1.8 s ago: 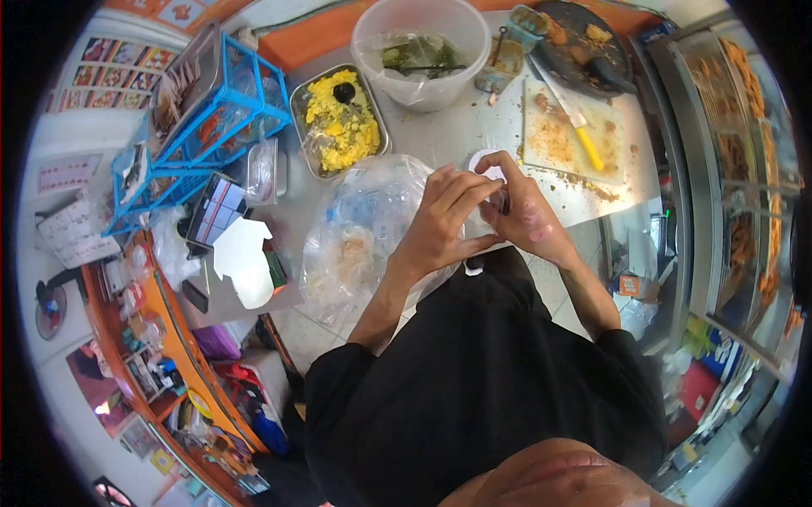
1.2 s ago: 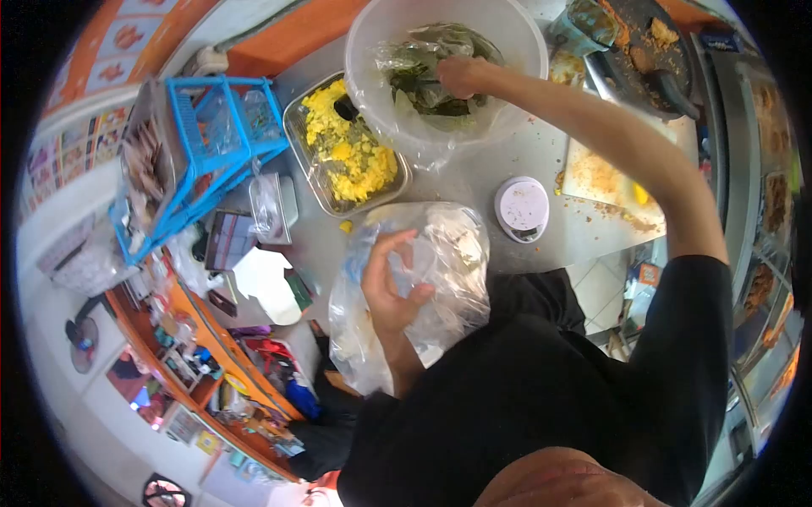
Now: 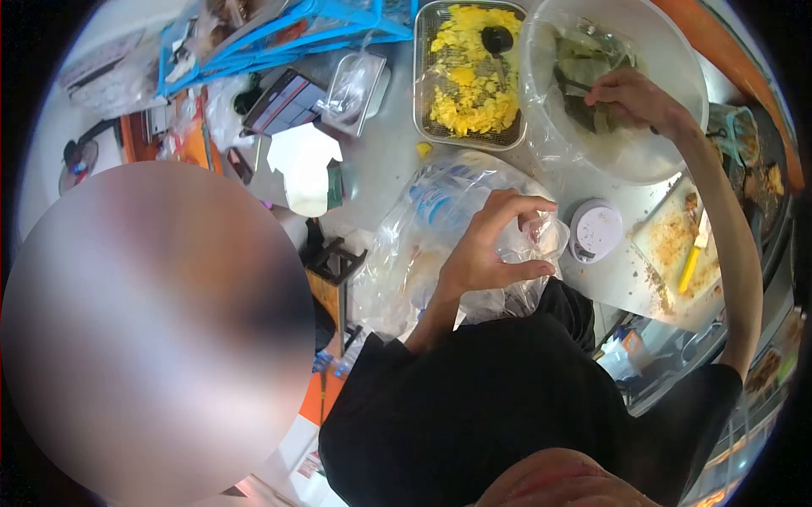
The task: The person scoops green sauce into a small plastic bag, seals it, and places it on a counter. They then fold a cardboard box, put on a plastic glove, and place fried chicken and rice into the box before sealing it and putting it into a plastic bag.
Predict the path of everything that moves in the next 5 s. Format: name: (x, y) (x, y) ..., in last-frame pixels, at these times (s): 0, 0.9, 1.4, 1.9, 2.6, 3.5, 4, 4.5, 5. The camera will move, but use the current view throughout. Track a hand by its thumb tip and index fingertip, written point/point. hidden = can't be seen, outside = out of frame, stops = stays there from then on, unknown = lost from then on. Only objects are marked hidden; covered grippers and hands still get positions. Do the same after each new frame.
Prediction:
small clear sauce bag: (538, 238) (534, 234) (535, 234) (524, 224) (519, 230) (611, 72) (610, 72) (592, 156) (389, 406)
left hand: (550, 270)/(547, 202) (556, 265)/(543, 196) (560, 265)/(545, 195) (544, 257)/(522, 180) (547, 265)/(533, 197) (638, 98)/(620, 38) (640, 97)/(611, 35) (604, 152)/(551, 53) (380, 406)/(381, 394)
right hand: (594, 98)/(593, 105) (598, 123)/(602, 125) (606, 134)/(607, 139) (584, 131)/(588, 132) (592, 84)/(603, 97) (727, 136)/(720, 118) (734, 155)/(734, 123) (629, 97)/(622, 80) (387, 406)/(381, 408)

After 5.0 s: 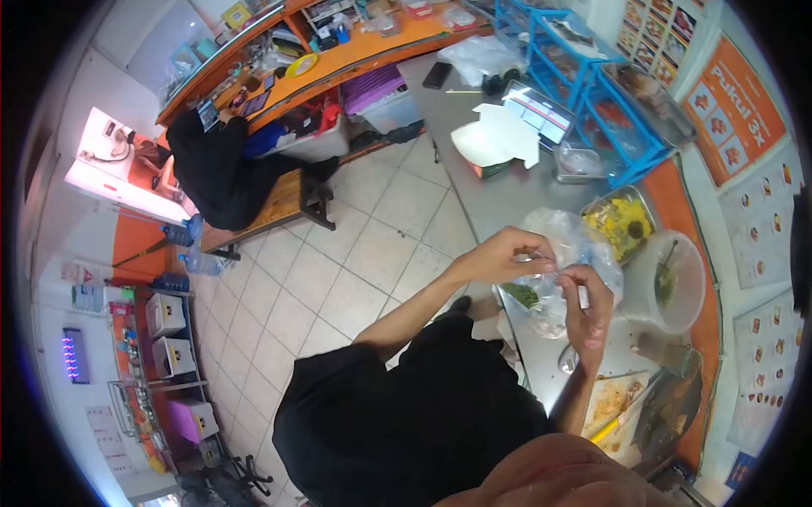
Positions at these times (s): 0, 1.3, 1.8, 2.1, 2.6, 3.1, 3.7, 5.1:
small clear sauce bag: (530, 286) (339, 43) (371, 19) (367, 17) (343, 56) (343, 56) (343, 55) hidden
left hand: (550, 272)/(554, 266) (339, 44)/(338, 47) (368, 18)/(368, 22) (364, 18)/(366, 21) (337, 58)/(335, 60) (339, 58)/(335, 60) (337, 57)/(335, 58) (344, 18)/(346, 19)
right hand: (562, 276)/(566, 269) (340, 38)/(342, 41) (374, 16)/(374, 18) (372, 9)/(372, 13) outside (332, 17)/(334, 21) (328, 46)/(330, 46) (352, 18)/(353, 22)

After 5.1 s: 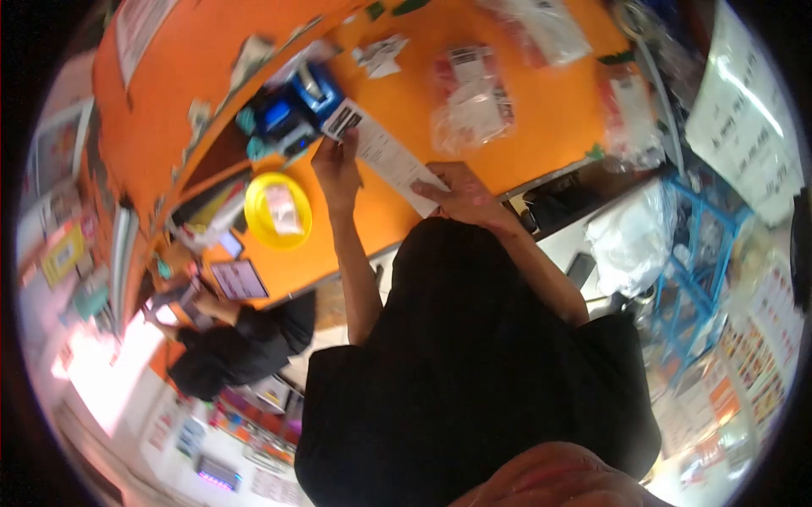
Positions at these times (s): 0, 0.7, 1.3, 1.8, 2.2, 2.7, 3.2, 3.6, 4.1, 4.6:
small clear sauce bag: hidden hidden (544, 415) (576, 386) (577, 371) hidden hidden hidden hidden hidden
paper receipt: (384, 155) (541, 202) (546, 441) hidden hidden hidden hidden hidden hidden hidden
left hand: (352, 129)/(354, 124) (510, 181)/(515, 166) (545, 411)/(556, 413) (641, 348)/(648, 344) (644, 344)/(649, 337) (649, 327)/(653, 323) (652, 328)/(655, 324) (613, 346)/(605, 343) (573, 359)/(574, 349) (581, 353)/(582, 350)
right hand: (415, 184)/(413, 182) (528, 255)/(535, 242) (539, 414)/(556, 414) (582, 381)/(575, 383) (584, 368)/(579, 369) (585, 366)/(587, 362) (580, 369)/(582, 364) stops

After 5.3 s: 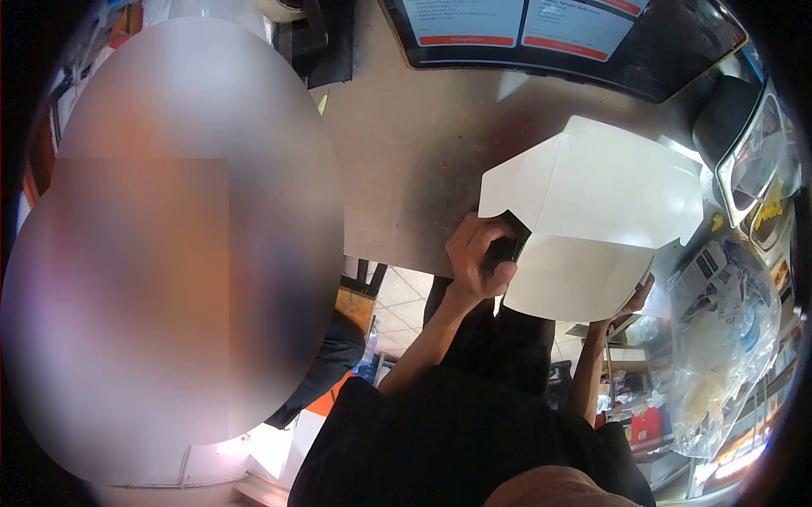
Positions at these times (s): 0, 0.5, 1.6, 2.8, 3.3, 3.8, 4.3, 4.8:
small clear sauce bag: hidden (631, 259) (590, 257) hidden hidden hidden hidden hidden
white cardboard takeaway box: (586, 228) (587, 215) (633, 232) (621, 275) (621, 275) (621, 275) (621, 275) hidden
left hand: (520, 265)/(508, 228) (529, 257)/(515, 213) (567, 218)/(556, 196) (674, 463)/(674, 454) outside outside unknown
right hand: (627, 270)/(633, 262) (637, 255)/(636, 253) (573, 279)/(578, 266) (609, 329)/(599, 331) (648, 296)/(645, 302) (586, 285)/(584, 282) (610, 304)/(609, 300) (600, 336)/(598, 332)

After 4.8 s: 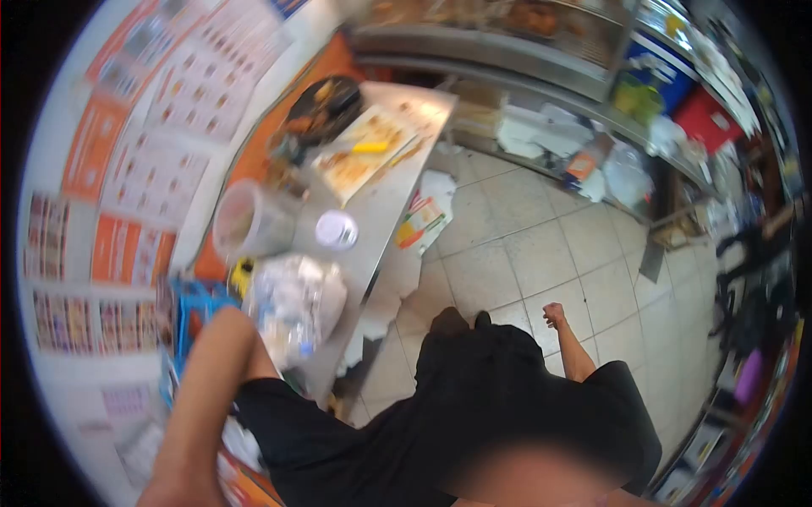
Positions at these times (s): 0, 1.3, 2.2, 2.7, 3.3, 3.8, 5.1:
sealed cup of yellow drink: hidden (673, 24) (672, 25) (670, 38) (617, 47) (404, 163) (345, 190)
right hand: (543, 307)/(543, 307) (612, 131)/(610, 140) (672, 21)/(678, 25) (675, 17)/(682, 19) (620, 47)/(607, 43) (448, 141)/(439, 138) (666, 133)/(670, 129)

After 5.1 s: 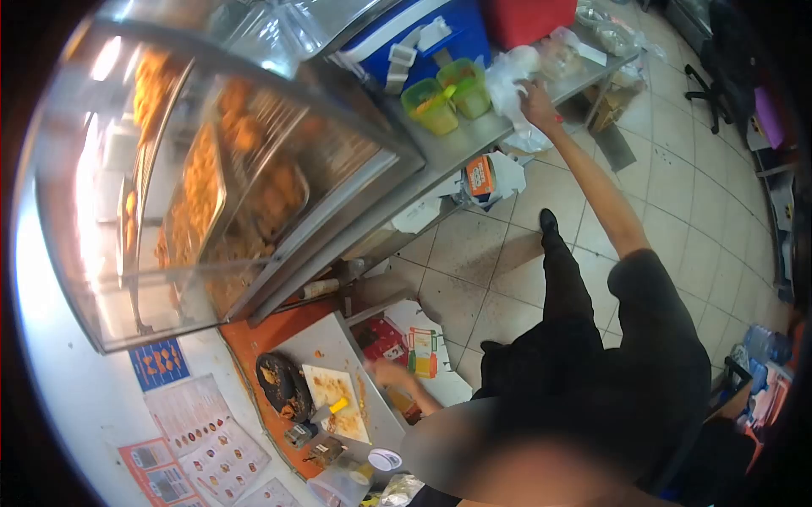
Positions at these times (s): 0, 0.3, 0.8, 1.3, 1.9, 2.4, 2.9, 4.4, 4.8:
translucent plastic carrier bag: (513, 91) (507, 100) (501, 99) (502, 100) (508, 91) (547, 89) (492, 116) (436, 147) (388, 103)
left hand: (377, 355)/(377, 355) (521, 133)/(520, 139) (502, 104)/(501, 109) (502, 106)/(495, 110) (498, 92)/(503, 96) (506, 44)/(514, 45) (425, 88)/(437, 85) (386, 158)/(388, 156) (187, 132)/(231, 163)
right hand: (517, 95)/(515, 83) (498, 65)/(496, 52) (513, 88)/(515, 76) (516, 89)/(517, 84) (518, 67)/(516, 65) (550, 35)/(548, 52) (526, 54)/(512, 64) (418, 112)/(440, 97) outside

